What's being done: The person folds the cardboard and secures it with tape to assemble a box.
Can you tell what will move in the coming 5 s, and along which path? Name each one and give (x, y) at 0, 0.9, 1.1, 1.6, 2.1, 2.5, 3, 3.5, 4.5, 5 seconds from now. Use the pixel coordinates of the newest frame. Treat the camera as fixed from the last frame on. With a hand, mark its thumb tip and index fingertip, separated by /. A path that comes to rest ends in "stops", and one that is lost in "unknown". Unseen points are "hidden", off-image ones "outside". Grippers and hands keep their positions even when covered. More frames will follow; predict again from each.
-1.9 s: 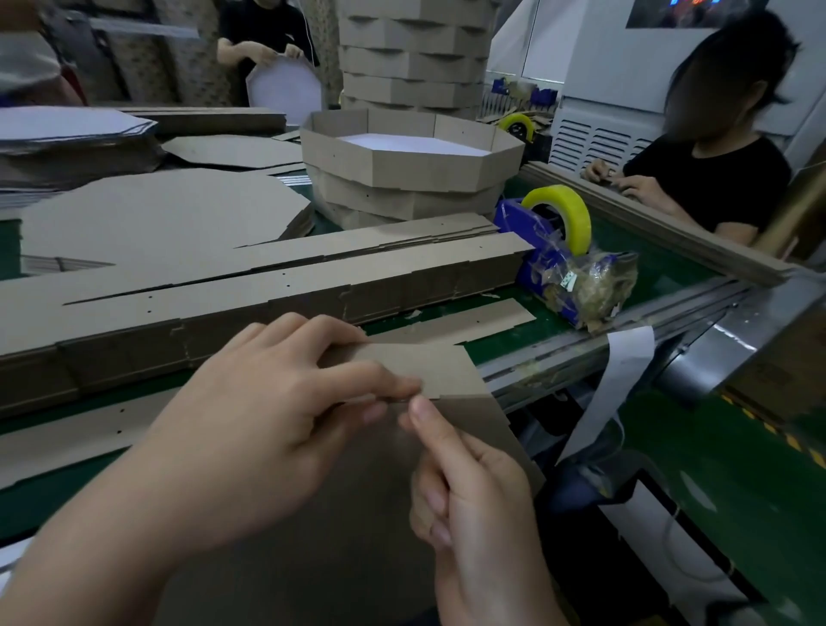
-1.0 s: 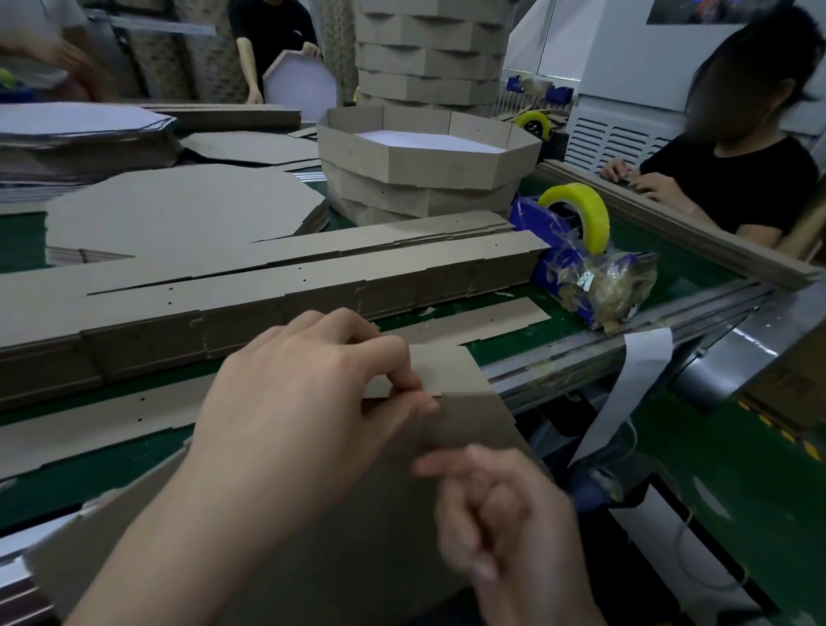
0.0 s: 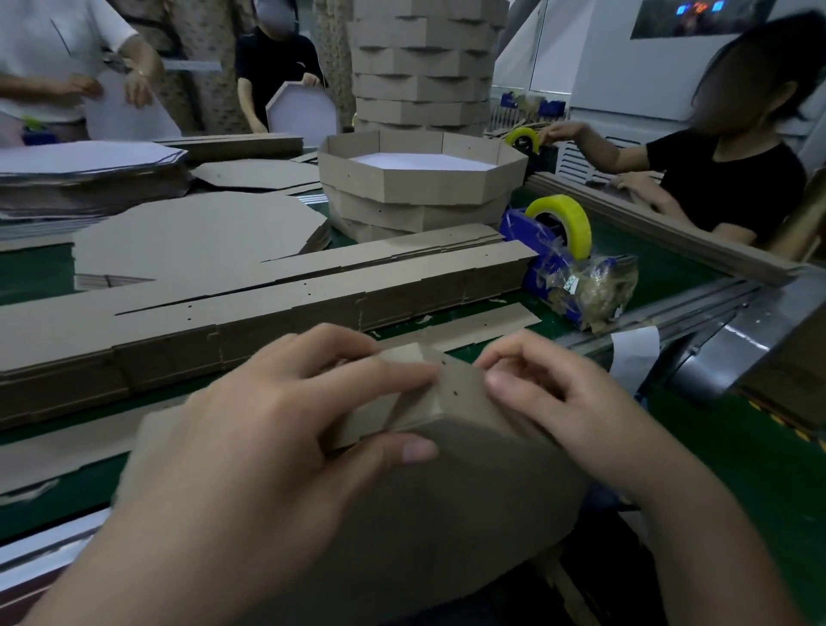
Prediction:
polygonal cardboard box: (394, 510) (385, 528) (383, 515) (414, 486) (405, 499) (410, 489) (414, 489) (409, 496) (380, 521) (379, 524)
piece of clear tape: hidden hidden hidden hidden hidden (608, 237) (626, 268) (630, 284) (470, 398) (464, 411)
left hand: (433, 448)/(441, 367) (431, 428)/(453, 402) (423, 423)/(441, 401) (444, 410)/(458, 397) (455, 401)/(469, 384) (453, 398)/(468, 380) (456, 396)/(467, 379) (452, 397)/(464, 380) (445, 408)/(441, 398) (441, 423)/(458, 402)
right hand: (482, 377)/(469, 377) (448, 384)/(432, 375) (455, 373)/(455, 391) (516, 315)/(503, 299) (603, 250)/(613, 261) (615, 237)/(624, 237) (644, 259)/(667, 267) (634, 279)/(634, 283) (477, 410)/(486, 452) (463, 421)/(457, 430)

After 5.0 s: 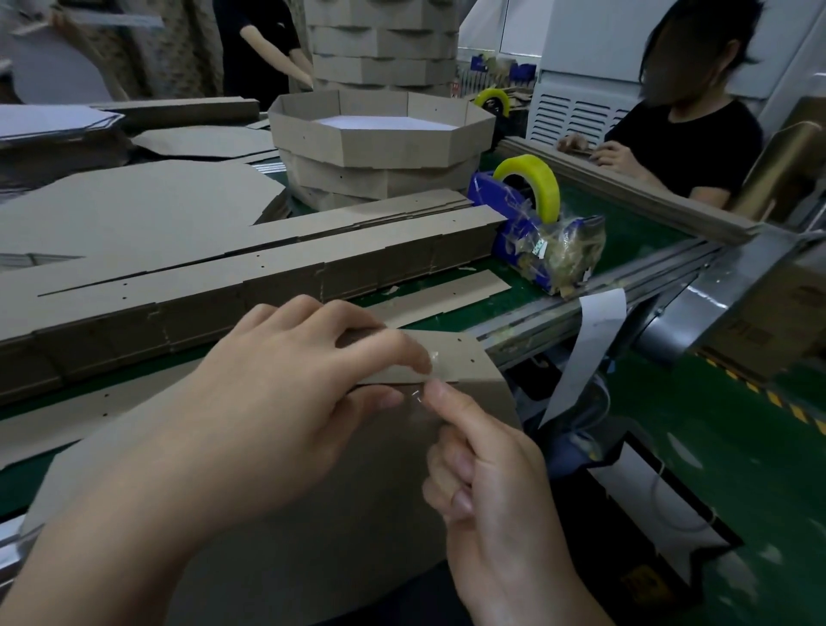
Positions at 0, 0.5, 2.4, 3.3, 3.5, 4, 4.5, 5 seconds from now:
polygonal cardboard box: (336, 503) (349, 509) (461, 464) (406, 490) (390, 493) (374, 460) (371, 464) (391, 476)
left hand: (399, 394)/(418, 371) (437, 371)/(399, 389) unknown
right hand: (423, 391)/(420, 401) (419, 423)/(398, 426) (642, 318)/(586, 288) (545, 300)/(503, 306) (491, 307)/(463, 312) (443, 304)/(444, 333) (423, 329)/(435, 336) (445, 322)/(439, 333)

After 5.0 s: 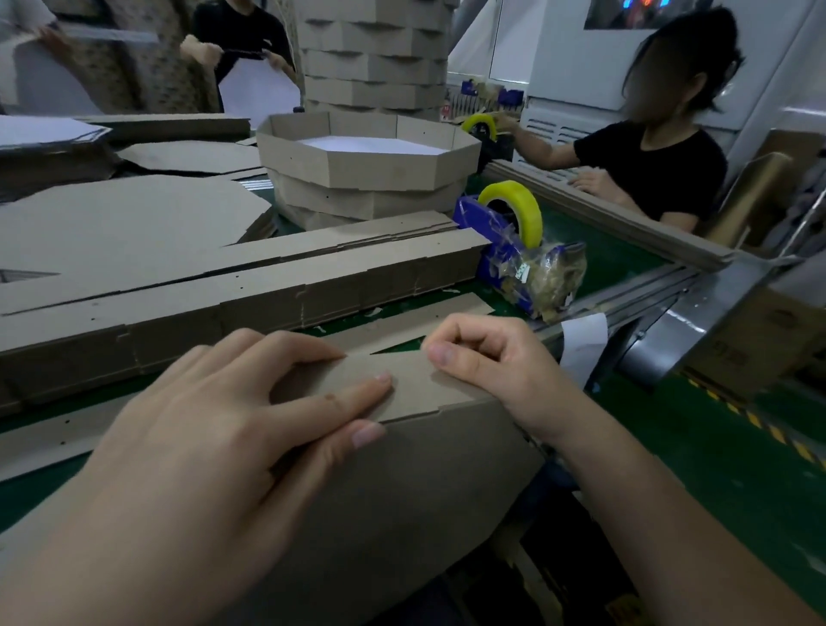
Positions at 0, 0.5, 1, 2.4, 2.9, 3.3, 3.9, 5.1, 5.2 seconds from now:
polygonal cardboard box: (361, 516) (355, 510) (351, 496) (334, 513) (316, 548) (324, 560) (333, 558) (382, 523) (365, 535)
piece of clear tape: hidden hidden (559, 229) (496, 329) (389, 405) (390, 418) (393, 421) hidden hidden
left hand: (366, 416)/(391, 375) (370, 405)/(394, 372) (361, 402)/(386, 368) (367, 404)/(366, 400) (354, 423)/(362, 404) (350, 442)/(373, 421) (413, 401)/(364, 436) (380, 517)/(390, 402) (348, 490)/(369, 403)
right hand: (423, 352)/(417, 363) (553, 225)/(553, 247) (565, 229)/(567, 232) (497, 355)/(485, 365) (397, 440)/(374, 442) (399, 444)/(385, 473) (370, 491)/(356, 461) (542, 365)/(508, 343) (499, 383)/(474, 356)

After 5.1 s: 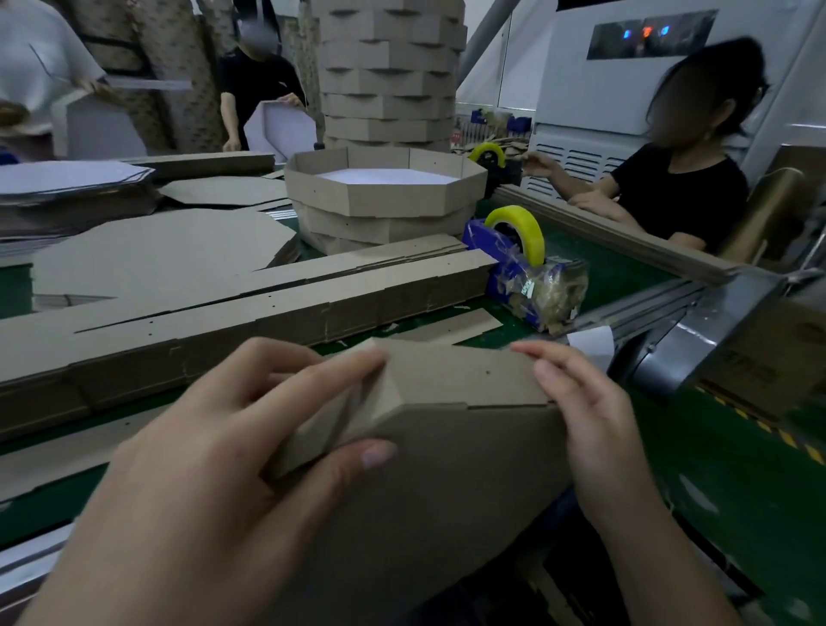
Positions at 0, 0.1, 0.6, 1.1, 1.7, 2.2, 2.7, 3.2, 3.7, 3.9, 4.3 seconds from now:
polygonal cardboard box: (400, 497) (386, 508) (373, 515) (390, 505) (387, 490) (394, 485) (405, 476) (386, 492) (361, 520) (363, 522) (367, 524)
piece of clear tape: hidden hidden hidden hidden hidden (571, 262) (582, 289) (545, 312) (425, 417) (428, 415) (427, 422)
left hand: (398, 479)/(406, 391) (372, 460)/(388, 393) (407, 442)/(426, 413) (403, 431)/(423, 408) (406, 411)/(429, 398) (408, 414)/(431, 398) (410, 407)/(434, 390) (412, 428)/(412, 409) (405, 448)/(399, 419) (405, 453)/(399, 423) (398, 454)/(425, 415)
right hand: (538, 366)/(509, 348) (501, 382)/(479, 360) (451, 392)/(441, 366) (450, 395)/(440, 366) (558, 255)/(563, 268) (579, 253)/(592, 256) (590, 287)/(599, 299) (552, 316)/(545, 324) (429, 439)/(410, 442) (429, 438)/(420, 455) (426, 461)/(413, 478)

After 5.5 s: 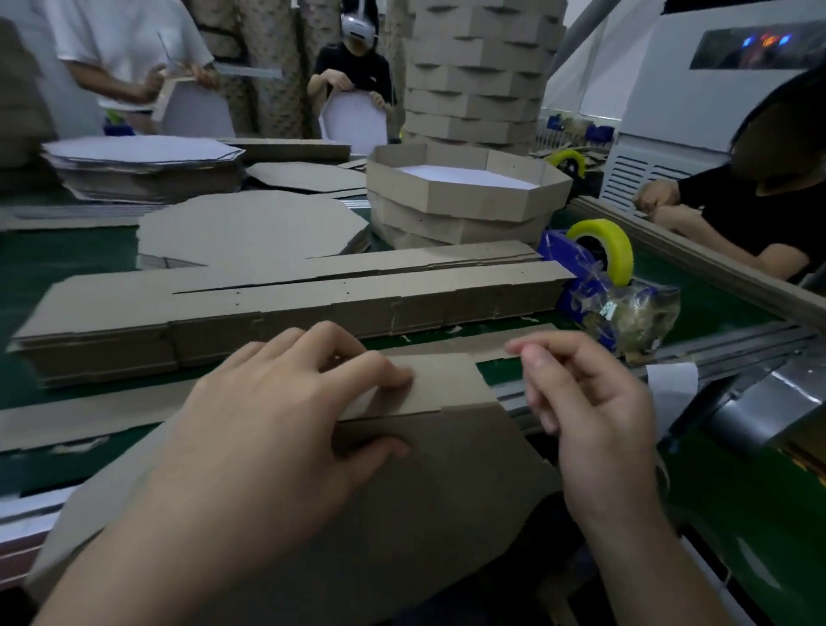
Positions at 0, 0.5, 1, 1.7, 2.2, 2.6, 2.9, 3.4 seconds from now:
polygonal cardboard box: (361, 516) (195, 526) (127, 515) (115, 507) outside hidden hidden outside
long creased cardboard strip: (329, 267) (329, 267) (341, 270) (342, 252) (261, 126) (408, 27) (615, 159) (544, 302)
left hand: (403, 453)/(399, 394) (234, 387)/(238, 354) (120, 388)/(145, 359) (144, 389)/(106, 368) outside unknown
right hand: (524, 351)/(500, 351) (294, 272)/(299, 288) (217, 288)/(230, 267) (184, 263)/(188, 217) (71, 115)/(80, 2) unknown

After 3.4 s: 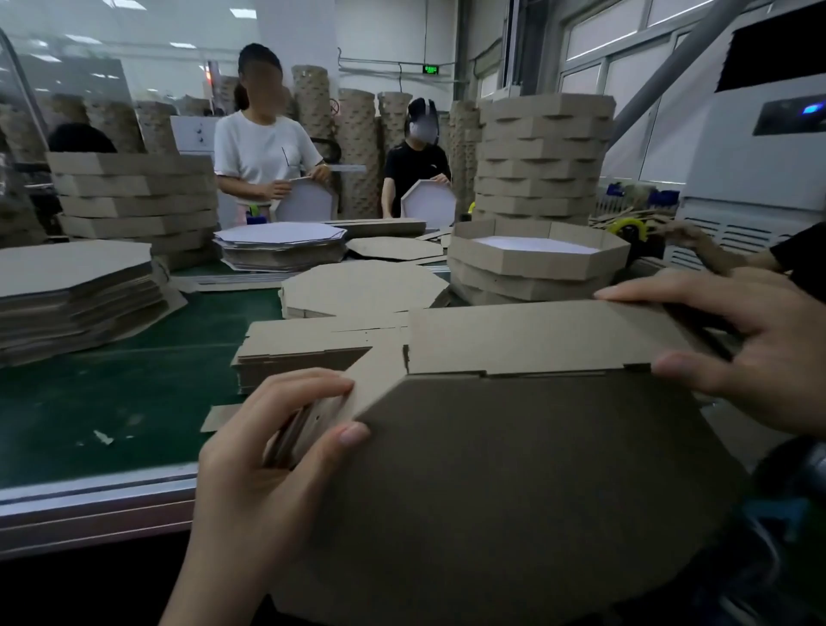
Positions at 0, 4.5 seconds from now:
polygonal cardboard box: (497, 490) (512, 448)
long creased cardboard strip: (607, 338) (538, 402)
left hand: (357, 411)/(354, 385) (526, 393)/(529, 383)
right hand: (623, 341)/(573, 297) (756, 380)/(756, 381)

